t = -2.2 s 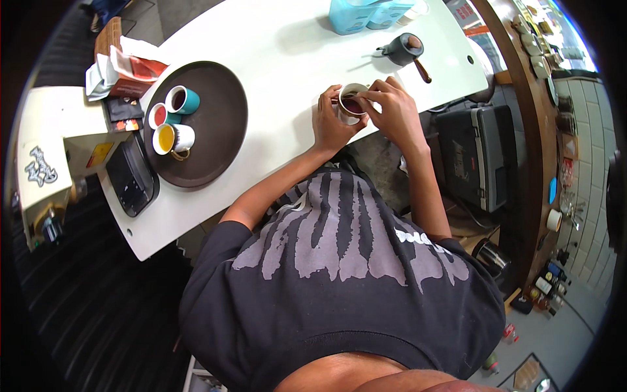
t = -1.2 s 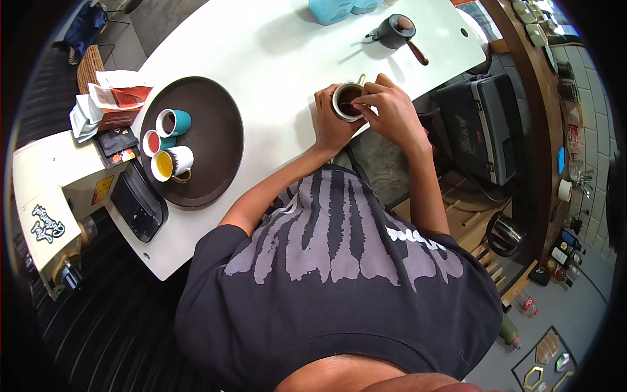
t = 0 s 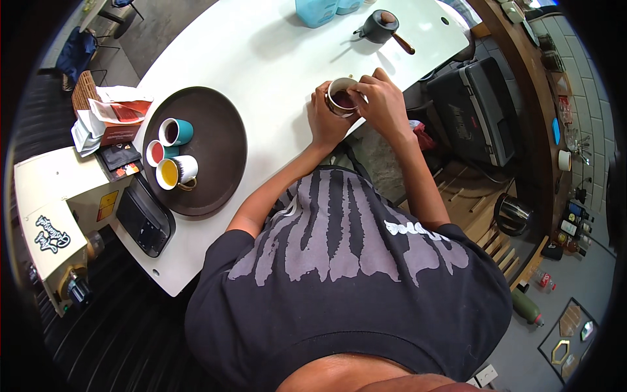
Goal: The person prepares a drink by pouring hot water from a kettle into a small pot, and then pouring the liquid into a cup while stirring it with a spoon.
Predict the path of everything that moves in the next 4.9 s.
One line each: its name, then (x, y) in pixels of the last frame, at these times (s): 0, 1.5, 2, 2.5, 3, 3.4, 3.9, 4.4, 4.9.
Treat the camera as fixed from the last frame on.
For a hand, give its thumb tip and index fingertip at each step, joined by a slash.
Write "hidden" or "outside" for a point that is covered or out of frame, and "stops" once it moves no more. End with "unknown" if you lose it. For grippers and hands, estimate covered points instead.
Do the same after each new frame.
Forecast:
white mug with gold handle: (343, 96) (342, 104) (331, 119) stops
small metal spoon: (348, 92) (341, 104) (329, 120) (336, 118) (338, 112) stops
left hand: (362, 109)/(332, 85) (361, 118)/(336, 87) (346, 134)/(330, 99) (349, 134)/(336, 99) (350, 132)/(332, 98) stops
right hand: (353, 96)/(352, 92) (353, 110)/(346, 103) (341, 125)/(333, 118) (349, 123)/(341, 116) (349, 120)/(340, 113) (348, 123)/(342, 117) (348, 122)/(343, 117) stops

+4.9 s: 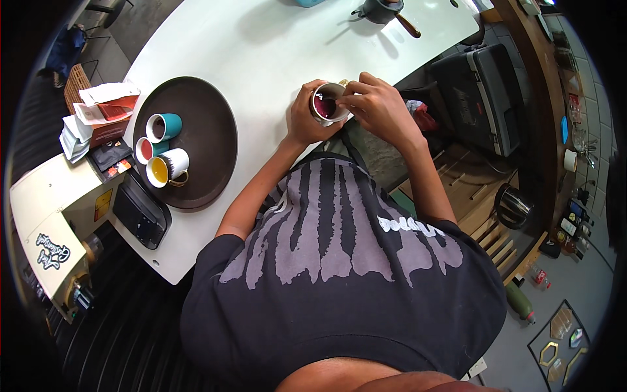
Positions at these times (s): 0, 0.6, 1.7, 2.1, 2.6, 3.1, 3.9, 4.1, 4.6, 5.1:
small metal spoon: (335, 101) (336, 104) (327, 101) (326, 105) (326, 105) (328, 97) (327, 89) (327, 88) (333, 89) (329, 96)
right hand: (349, 108)/(342, 104) (349, 109)/(343, 107) (338, 106)/(331, 100) (337, 106)/(331, 103) (344, 110)/(332, 104) (335, 101)/(333, 95) (329, 95)/(329, 87) (330, 92)/(330, 84) (345, 98)/(336, 91) (340, 102)/(334, 95)

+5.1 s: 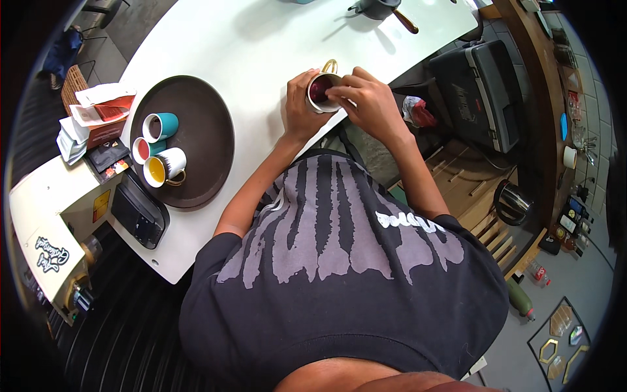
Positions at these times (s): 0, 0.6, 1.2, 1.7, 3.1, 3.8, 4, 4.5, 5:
left hand: (340, 101)/(318, 71) (339, 100)/(316, 69) (339, 101)/(319, 71) (340, 103)/(321, 73) (345, 113)/(323, 76) stops

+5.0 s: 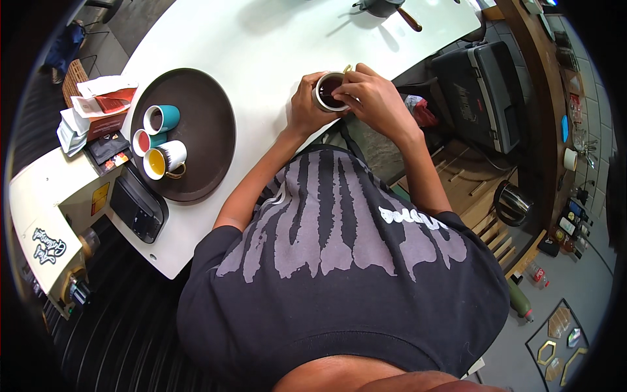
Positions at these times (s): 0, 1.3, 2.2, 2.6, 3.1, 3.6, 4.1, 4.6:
left hand: (352, 108)/(324, 74) (345, 105)/(327, 69) (345, 105)/(323, 69) (339, 103)/(321, 67) (341, 106)/(323, 70) (345, 106)/(316, 72) stops

